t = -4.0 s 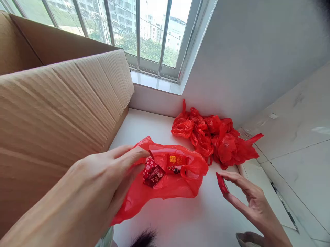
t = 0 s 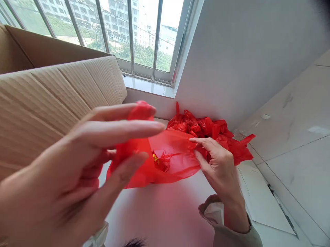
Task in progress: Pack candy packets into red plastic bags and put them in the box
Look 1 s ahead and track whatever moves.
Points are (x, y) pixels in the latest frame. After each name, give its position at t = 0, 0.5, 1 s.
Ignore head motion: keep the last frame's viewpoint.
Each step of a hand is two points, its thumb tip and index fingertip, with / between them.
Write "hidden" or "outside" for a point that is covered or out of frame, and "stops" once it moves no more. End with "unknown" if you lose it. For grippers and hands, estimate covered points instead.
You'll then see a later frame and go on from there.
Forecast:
right hand: (197, 150)/(188, 140) (215, 141)/(218, 139) (228, 148)/(233, 133)

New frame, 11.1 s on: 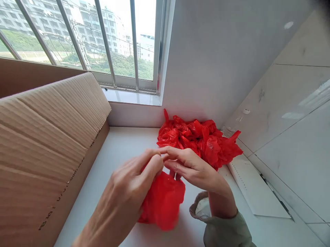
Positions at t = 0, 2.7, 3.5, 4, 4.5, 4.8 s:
red plastic bag: (169, 137) (169, 137) (163, 139) (155, 191) (152, 195) (155, 179)

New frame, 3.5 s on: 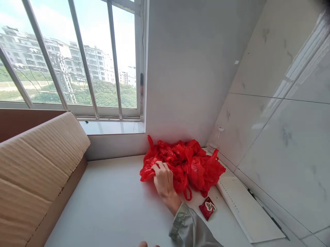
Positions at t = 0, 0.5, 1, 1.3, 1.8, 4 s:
red plastic bag: (152, 169) (143, 244) outside (143, 225) (149, 224) (149, 204)
right hand: (158, 173)/(150, 171) (163, 209)/(155, 214) (156, 214)/(151, 218) (173, 202)/(172, 206) (155, 204)/(145, 197) (183, 207)/(176, 212)

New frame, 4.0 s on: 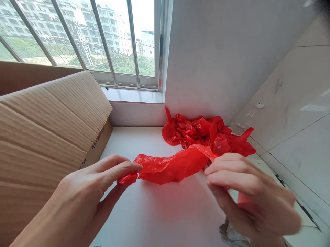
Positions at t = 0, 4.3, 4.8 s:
left hand: (138, 177)/(147, 172) (173, 168)/(172, 170) (177, 168)/(176, 175)
right hand: (213, 177)/(208, 181) (178, 162)/(175, 164) unknown

